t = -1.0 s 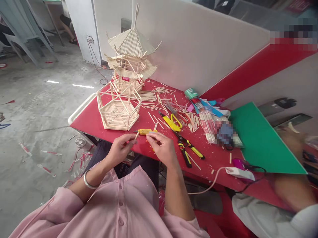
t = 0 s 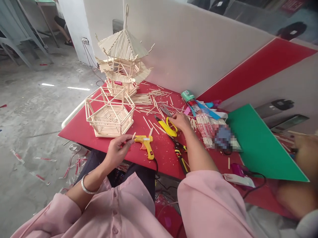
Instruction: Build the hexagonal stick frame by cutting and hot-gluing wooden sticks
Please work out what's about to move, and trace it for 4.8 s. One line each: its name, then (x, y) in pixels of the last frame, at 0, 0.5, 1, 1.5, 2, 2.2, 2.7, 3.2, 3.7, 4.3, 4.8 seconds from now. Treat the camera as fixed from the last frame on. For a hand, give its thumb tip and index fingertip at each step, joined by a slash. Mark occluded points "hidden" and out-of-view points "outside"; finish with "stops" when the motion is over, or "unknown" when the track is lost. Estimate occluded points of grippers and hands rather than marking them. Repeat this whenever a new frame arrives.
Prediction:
short wooden stick: (134, 136) (137, 135) (137, 134) (134, 136) (110, 149) (112, 146) (150, 124) hidden hidden (161, 129) (123, 144)
yellow-handled scissors: (169, 120) (169, 120) (169, 119) (174, 126) (133, 166) (132, 163) (169, 140) (174, 127) stops
left hand: (133, 139)/(135, 140) (136, 138)/(139, 138) (138, 136)/(138, 137) (136, 137)/(137, 137) (113, 150)/(118, 150) (114, 147)/(119, 150) (155, 126)/(155, 133) (161, 114)/(164, 119) (163, 114)/(163, 121) (165, 129)/(161, 132) (117, 137)/(118, 141)
right hand: (170, 118)/(172, 119) (183, 113)/(184, 113) (171, 124)/(172, 114) (167, 127)/(170, 118) (129, 166)/(131, 150) (128, 164)/(130, 148) (160, 143)/(160, 133) (166, 132)/(166, 122) (168, 131)/(166, 122) (175, 125)/(176, 118) (137, 153)/(137, 147)

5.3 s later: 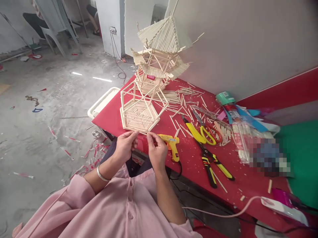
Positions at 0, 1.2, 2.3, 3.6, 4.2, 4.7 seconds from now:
short wooden stick: (142, 134) (134, 131) (129, 125) stops
yellow hot glue gun: (170, 143) (179, 142) (160, 135) stops
left hand: (140, 130)/(136, 137) (134, 127)/(133, 135) (129, 125)/(131, 128) stops
right hand: (149, 135)/(147, 133) (173, 152)/(178, 146) (156, 141)/(162, 139) stops

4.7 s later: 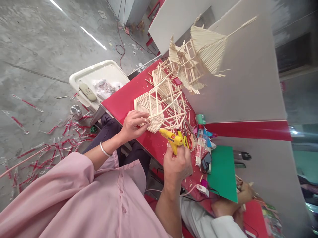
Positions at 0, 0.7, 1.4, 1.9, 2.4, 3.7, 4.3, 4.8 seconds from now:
short wooden stick: (150, 122) (148, 122) (152, 133) (148, 126) (147, 125) (147, 126) (152, 136) (151, 134)
yellow hot glue gun: (173, 139) (172, 140) (163, 135) (161, 130) (161, 129) (163, 130) (161, 131) (162, 134)
left hand: (149, 123)/(149, 126) (146, 121)/(146, 123) (150, 130)/(146, 135) (146, 124)/(145, 127) (145, 124)/(143, 128) (145, 124)/(142, 129) (155, 134)/(149, 138) (155, 134)/(148, 137)
right hand: (171, 144)/(174, 144) (171, 144)/(176, 141) (164, 140)/(167, 136) (163, 136)/(165, 130) (163, 135)/(165, 129) (160, 133)/(167, 132) (163, 136)/(167, 131) (157, 135)/(166, 132)

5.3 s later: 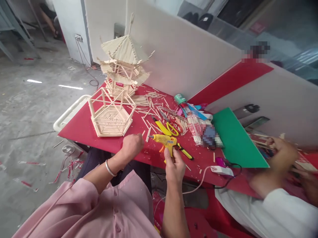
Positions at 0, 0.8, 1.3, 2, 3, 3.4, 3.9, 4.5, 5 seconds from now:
short wooden stick: (143, 134) (137, 131) stops
yellow hot glue gun: (166, 142) (177, 128) (163, 115) (167, 116) (157, 151) (153, 149) (149, 146) (150, 148) (150, 149)
long translucent glue stick: hidden hidden (171, 111) (211, 88) (271, 225) (234, 191) (218, 185) (226, 174) (218, 185)
left hand: (139, 138)/(138, 141) (179, 135)/(177, 142) (165, 119)/(167, 126) (172, 120)/(170, 125) (162, 170)/(161, 166) (159, 168)/(157, 165) (155, 164)/(153, 160) (157, 167)/(154, 165) (156, 166)/(155, 166)
right hand: (166, 149)/(165, 147) (175, 140)/(174, 130) (183, 111)/(182, 110) (205, 95)/(199, 102) (210, 168)/(193, 156) (203, 159)/(184, 155) (186, 152)/(174, 144) (190, 152)/(175, 155) (185, 154)/(169, 151)

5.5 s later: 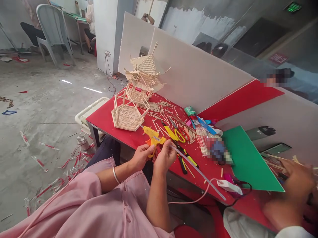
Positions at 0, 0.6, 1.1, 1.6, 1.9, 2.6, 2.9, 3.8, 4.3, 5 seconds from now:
short wooden stick: (147, 130) (147, 130) (141, 129) (133, 128) (128, 126) (128, 127) (129, 127) (126, 127) hidden hidden
yellow hot glue gun: (155, 138) (175, 145) (183, 145) (153, 136) (143, 130) (153, 129) (154, 129) (134, 126) stops
long translucent glue stick: (198, 170) (208, 180) (216, 184) (192, 159) (175, 144) (176, 143) (177, 144) (166, 139) (168, 139) (169, 138)
left hand: (156, 145)/(157, 154) (165, 148)/(162, 155) (149, 131)/(152, 134) (134, 125)/(133, 128) (129, 123)/(129, 127) (128, 121)/(129, 126) stops
right hand: (169, 140)/(165, 143) (193, 152)/(189, 144) (198, 151)/(188, 147) (155, 137)/(157, 135) (144, 131)/(148, 129) (149, 131)/(152, 137) (151, 130)/(153, 137) (130, 127)/(137, 128) (131, 128)/(136, 126) (133, 129)/(136, 124)

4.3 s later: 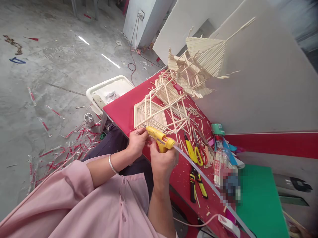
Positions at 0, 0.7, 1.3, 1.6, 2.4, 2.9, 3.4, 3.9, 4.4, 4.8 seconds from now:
yellow hot glue gun: (160, 138) (159, 137) (160, 137) (162, 138) (176, 153) stops
long translucent glue stick: (213, 187) (214, 186) (214, 187) (215, 189) (216, 212) (211, 209) (212, 211) stops
right hand: (156, 139)/(163, 139) (157, 141)/(163, 137) (158, 141)/(164, 137) (160, 141)/(165, 139) (174, 155)/(180, 153) (174, 156)/(179, 152) (174, 156)/(179, 154) stops

